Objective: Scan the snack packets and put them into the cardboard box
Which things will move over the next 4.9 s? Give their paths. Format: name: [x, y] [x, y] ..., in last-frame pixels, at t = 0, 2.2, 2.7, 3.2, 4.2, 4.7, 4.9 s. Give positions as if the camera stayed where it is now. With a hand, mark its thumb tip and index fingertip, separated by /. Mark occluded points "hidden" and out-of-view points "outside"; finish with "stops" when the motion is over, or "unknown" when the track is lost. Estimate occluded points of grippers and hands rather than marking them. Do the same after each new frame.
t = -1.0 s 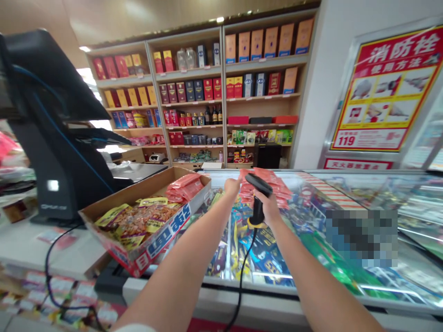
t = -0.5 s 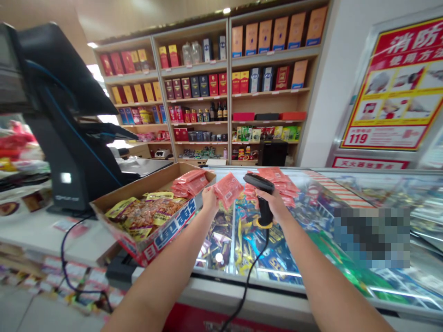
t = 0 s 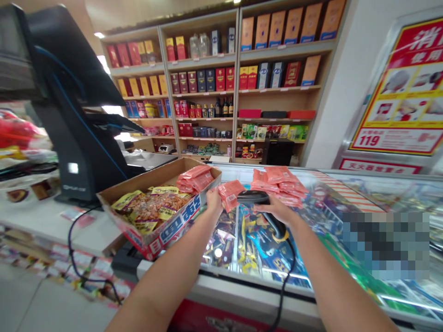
black barcode scanner: [262, 205] [278, 189] [293, 185] [286, 187] [264, 201] [241, 188] [227, 181]
pink snack packet: [230, 193] [189, 176] [189, 176] [189, 176] [189, 176] hidden hidden
pink snack packet: hidden hidden [267, 180] [236, 184] [237, 180] [218, 178] [209, 176]
left hand: [220, 185]/[219, 190] [257, 173]/[252, 176] [275, 180]/[272, 176] [241, 177]/[241, 177] [222, 177]/[221, 182] unknown
right hand: [253, 209]/[250, 202] [273, 186]/[272, 187] [289, 181]/[287, 184] [281, 183]/[279, 187] [257, 204]/[253, 196] [234, 190]/[234, 192] [219, 182]/[219, 184]

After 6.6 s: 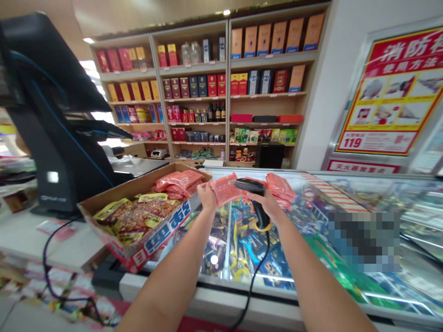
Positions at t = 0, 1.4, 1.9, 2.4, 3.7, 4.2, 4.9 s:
black barcode scanner: [254, 195] [222, 185] [243, 191] [260, 191] [250, 203] [224, 186] [249, 193]
pink snack packet: [225, 189] hidden [172, 176] stops
pink snack packet: hidden hidden hidden [247, 192] hidden hidden [189, 184]
right hand: [246, 194]/[247, 198] [215, 186]/[215, 188] [235, 189]/[235, 192] [254, 187]/[254, 192] [243, 206]/[242, 205] [217, 187]/[218, 188] [242, 192]/[242, 193]

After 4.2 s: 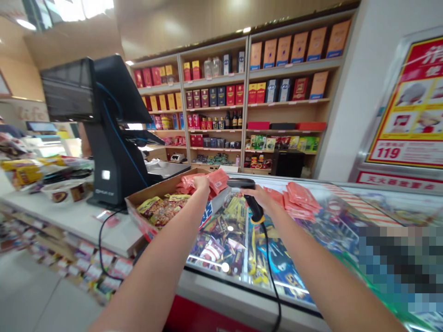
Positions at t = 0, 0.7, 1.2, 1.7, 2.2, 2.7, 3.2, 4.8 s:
black barcode scanner: [246, 191] [272, 200] [283, 200] [279, 204] [279, 207] [276, 204] [243, 185] [278, 208]
pink snack packet: hidden hidden hidden [248, 203] [248, 202] [247, 199] hidden [199, 177]
right hand: [240, 191]/[240, 193] [265, 198]/[264, 200] [277, 197]/[277, 201] [272, 204]/[271, 205] [271, 208]/[271, 206] [269, 205]/[268, 205] [237, 183]/[237, 186] [272, 209]/[272, 209]

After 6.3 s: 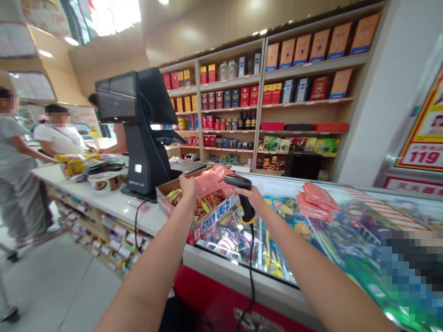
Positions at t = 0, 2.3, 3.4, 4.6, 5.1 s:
black barcode scanner: [242, 190] hidden [283, 211] [246, 195] [255, 197]
pink snack packet: hidden [268, 196] [255, 191] hidden [222, 192]

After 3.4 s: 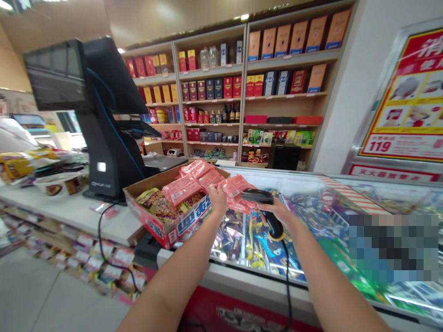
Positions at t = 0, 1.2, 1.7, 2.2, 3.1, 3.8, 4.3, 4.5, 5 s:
black barcode scanner: [262, 204] [225, 191] [235, 192] [267, 199] [266, 199] [265, 199] [245, 180] [231, 179] [255, 190]
pink snack packet: [234, 186] hidden [192, 191] [192, 191] [192, 191] [192, 191] hidden hidden hidden
pink snack packet: [240, 203] hidden hidden [244, 192] [235, 194] [234, 194] [209, 170] [207, 172] [203, 177]
right hand: [256, 205]/[255, 204] [217, 192]/[220, 192] [227, 193]/[229, 195] [260, 197]/[261, 201] [258, 201]/[260, 203] [257, 201]/[259, 203] [238, 181]/[238, 184] [225, 179]/[226, 183] [248, 188]/[248, 192]

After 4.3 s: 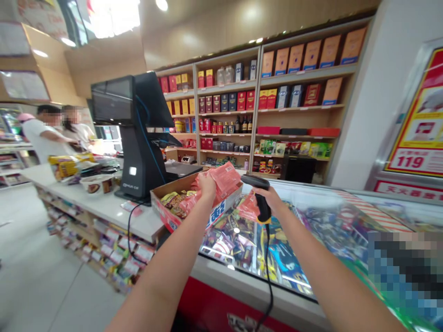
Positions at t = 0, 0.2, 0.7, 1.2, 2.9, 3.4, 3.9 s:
black barcode scanner: [259, 190] [246, 188] [268, 200] [281, 209] [283, 209] [248, 193] [236, 195]
pink snack packet: [250, 205] [250, 205] [250, 205] hidden [253, 208] [231, 192] [211, 177]
right hand: [252, 190]/[252, 193] [240, 187]/[241, 192] [262, 198]/[262, 202] [273, 207]/[274, 210] [275, 208]/[275, 211] [241, 193]/[240, 196] [230, 194]/[230, 196]

